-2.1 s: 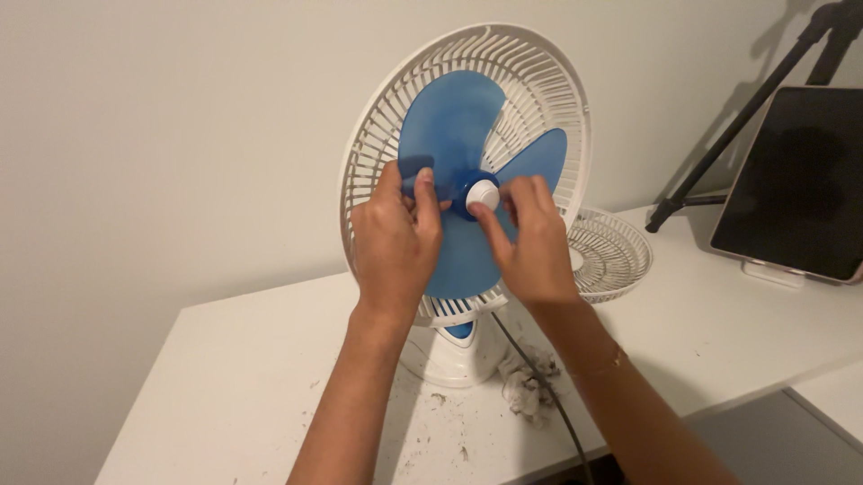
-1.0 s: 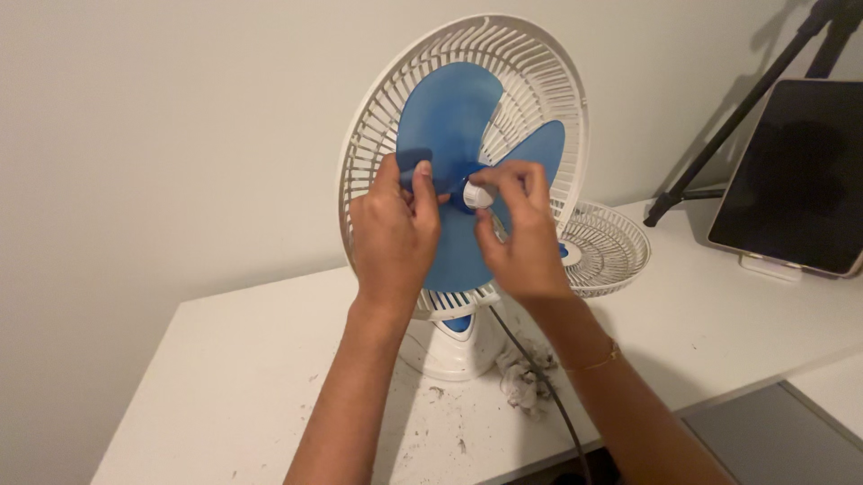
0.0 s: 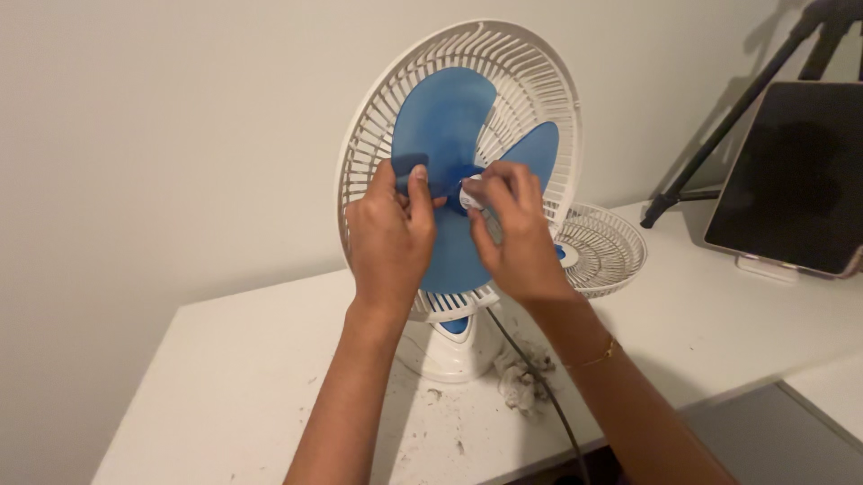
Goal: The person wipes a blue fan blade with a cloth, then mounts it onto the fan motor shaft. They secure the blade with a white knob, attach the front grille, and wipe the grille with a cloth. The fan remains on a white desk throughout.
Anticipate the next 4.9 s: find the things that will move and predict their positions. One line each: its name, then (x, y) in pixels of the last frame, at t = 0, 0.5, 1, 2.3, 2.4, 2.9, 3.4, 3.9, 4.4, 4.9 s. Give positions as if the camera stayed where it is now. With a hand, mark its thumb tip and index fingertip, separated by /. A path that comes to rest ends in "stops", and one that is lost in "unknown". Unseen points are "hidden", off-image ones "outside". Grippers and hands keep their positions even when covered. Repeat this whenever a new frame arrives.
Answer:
left hand: (422, 170)/(421, 173) (422, 170)/(421, 175) (421, 179)/(417, 183) (411, 173)/(411, 177) (411, 173)/(410, 174) (409, 163)/(408, 166) (339, 214)/(303, 188) (343, 224)/(331, 202) (335, 225)/(326, 206) (337, 228)/(325, 208)
right hand: (474, 217)/(472, 190) (472, 209)/(483, 177) (462, 186)/(493, 209) (459, 201)/(481, 185) (462, 203)/(486, 184) (460, 200)/(488, 172) (546, 184)/(545, 155) (546, 137)/(557, 86) (576, 138)/(559, 90) (510, 158)/(509, 168)

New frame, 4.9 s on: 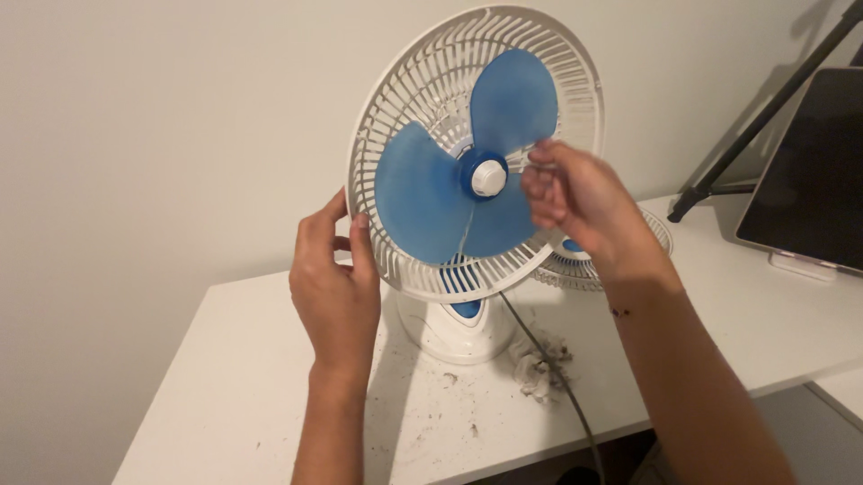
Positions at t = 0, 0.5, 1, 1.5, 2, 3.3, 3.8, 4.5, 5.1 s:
white front fan grille: (580, 256) (580, 256) (580, 256) (580, 256) (580, 256) (580, 256) (730, 233) (781, 243) (755, 189)
left hand: (359, 214)/(348, 194) (358, 216)/(347, 195) (358, 216)/(349, 196) (360, 215)/(352, 197) (363, 217)/(354, 197) (352, 216)/(341, 194) (480, 292)/(470, 284) (633, 298)/(612, 285) (636, 275)/(601, 250)
right hand: (534, 146)/(533, 156) (532, 177)/(535, 140) (491, 208)/(518, 197) (491, 209)/(513, 205) (553, 172)/(560, 151) (611, 300)/(597, 263) (655, 289)/(649, 278) outside outside

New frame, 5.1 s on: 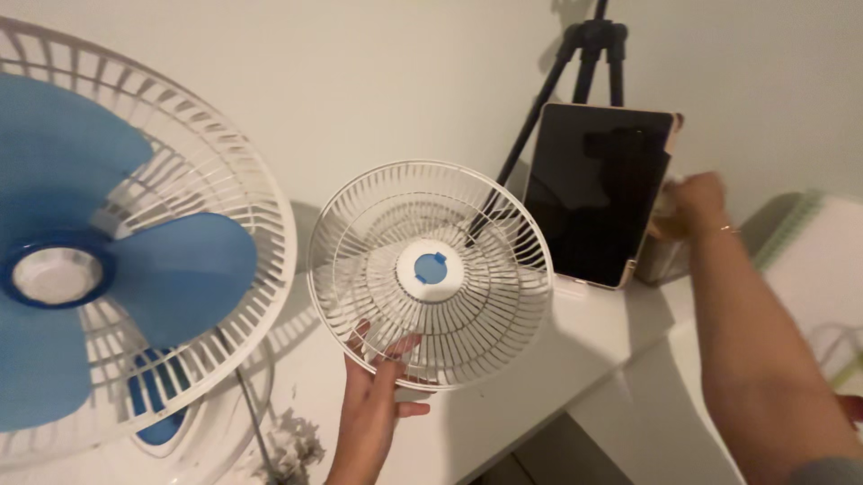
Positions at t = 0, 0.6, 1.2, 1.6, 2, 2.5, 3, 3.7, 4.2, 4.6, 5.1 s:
white front fan grille: (430, 271) (410, 370) (382, 407) (348, 411) (359, 402) (349, 410) (351, 397) (376, 390) (384, 379) (395, 369) (451, 336)
white tissue: (673, 193) (538, 172) (351, 370) (460, 332) (334, 362) (437, 257) (427, 321) (357, 304) (431, 326) (444, 411) (421, 389)
left hand: (391, 350)/(366, 316) (341, 398)/(326, 358) (331, 415)/(309, 371) (324, 425)/(296, 374) (328, 426)/(288, 380) (334, 430)/(283, 373) (321, 431)/(271, 375) (329, 425)/(279, 374) (328, 415)/(279, 373) (331, 409)/(280, 364) (355, 344)/(324, 283)
right hand: (658, 223)/(674, 192) (596, 137)/(583, 131) (380, 398)/(375, 384) (469, 351)/(462, 324) (338, 391)/(333, 381) (429, 284)/(428, 280) (441, 324)/(438, 317) (353, 321)/(345, 310) (449, 332)/(429, 320) (468, 427)/(444, 434) (436, 427)/(411, 413)

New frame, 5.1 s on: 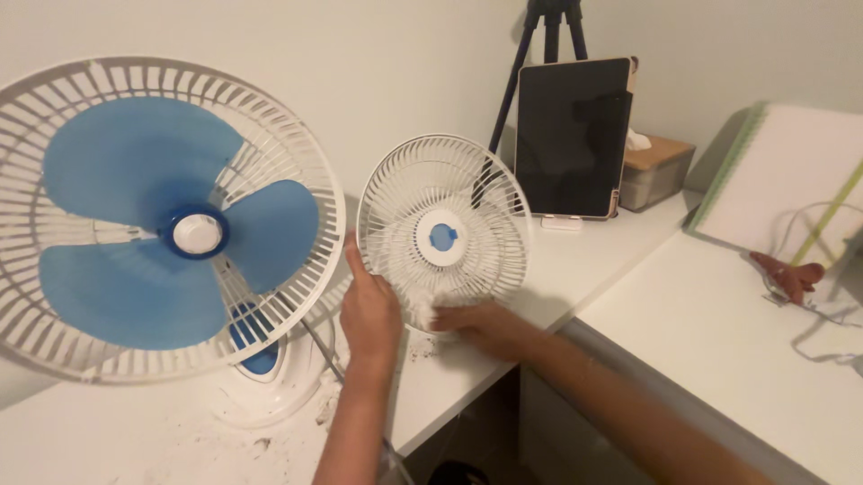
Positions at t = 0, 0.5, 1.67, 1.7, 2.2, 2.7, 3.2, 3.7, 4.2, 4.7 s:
white front fan grille: (442, 236) (442, 224) (446, 218) (444, 218) (422, 222) (420, 226) stops
white tissue: (434, 314) (454, 297) (430, 250) (439, 256) (436, 246) (451, 221) (443, 232) (419, 227) (445, 233) (429, 252)
left hand: (376, 275)/(346, 231) (376, 261)/(350, 209) (401, 281)/(367, 230) (399, 281)/(366, 230) (375, 284)/(338, 229) (370, 277)/(337, 217) stops
right hand: (449, 335)/(428, 326) (452, 339)/(445, 314) (433, 275)/(432, 265) (440, 273)/(438, 266) (439, 265)/(435, 264) (428, 249)/(429, 248) (438, 257)/(444, 255) (420, 228)/(424, 222) (441, 228)/(441, 234) (428, 256)/(429, 252)

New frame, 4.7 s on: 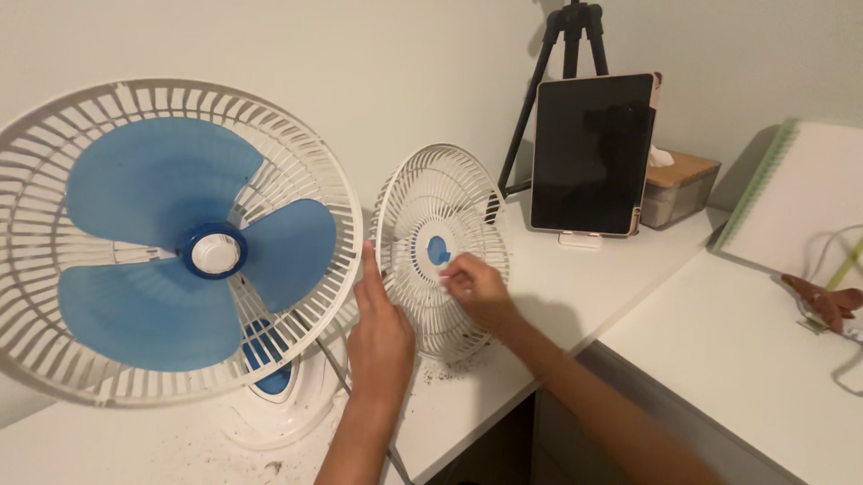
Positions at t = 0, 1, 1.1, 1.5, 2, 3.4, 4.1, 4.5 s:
white front fan grille: (440, 251) (438, 249) (437, 250) (429, 249) (436, 249) (430, 252) (421, 255) (416, 257)
white tissue: (446, 272) (434, 233) (461, 212) (460, 255) (431, 184) (434, 196) (420, 128) (462, 173)
left hand: (393, 305)/(363, 243) (390, 303)/(363, 239) (387, 307)/(360, 240) (381, 306)/(352, 240) (381, 301)/(360, 233) (381, 291)/(359, 223) (369, 304)/(355, 228) (371, 304)/(361, 227)
right hand: (446, 276)/(447, 272) (407, 258)/(411, 254) (435, 230)/(436, 225) (461, 265)/(456, 268) (441, 220)/(443, 212) (425, 212)/(428, 201) (446, 159)/(448, 151) (461, 190)/(462, 182)

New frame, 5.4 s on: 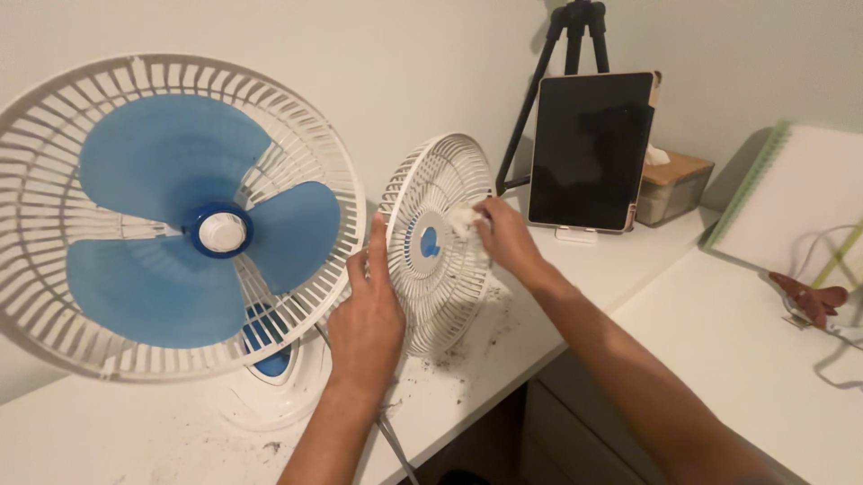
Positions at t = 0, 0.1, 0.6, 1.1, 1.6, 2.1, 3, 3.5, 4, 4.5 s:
white front fan grille: (431, 242) (432, 242) (429, 244) (420, 240) (415, 238) (415, 232) (421, 237) (417, 237) (449, 253) (451, 253)
white tissue: (464, 221) (473, 234) (464, 227) (464, 253) (419, 321) (427, 305) (408, 307) (424, 134) (377, 276) (399, 292)
left hand: (379, 289)/(372, 218) (378, 290)/(374, 218) (375, 289)/(366, 218) (368, 288)/(354, 220) (363, 294)/(346, 226) (368, 299)/(341, 234) (370, 297)/(340, 231) (374, 301)/(342, 232) stops
right hand: (477, 227)/(474, 219) (479, 239)/(478, 239) (467, 239)/(463, 235) (470, 264)/(465, 260) (422, 323)/(427, 319) (425, 307)/(432, 305) (419, 319)/(424, 318) (416, 137)/(404, 129) (384, 277)/(368, 262) (411, 283)/(412, 284)

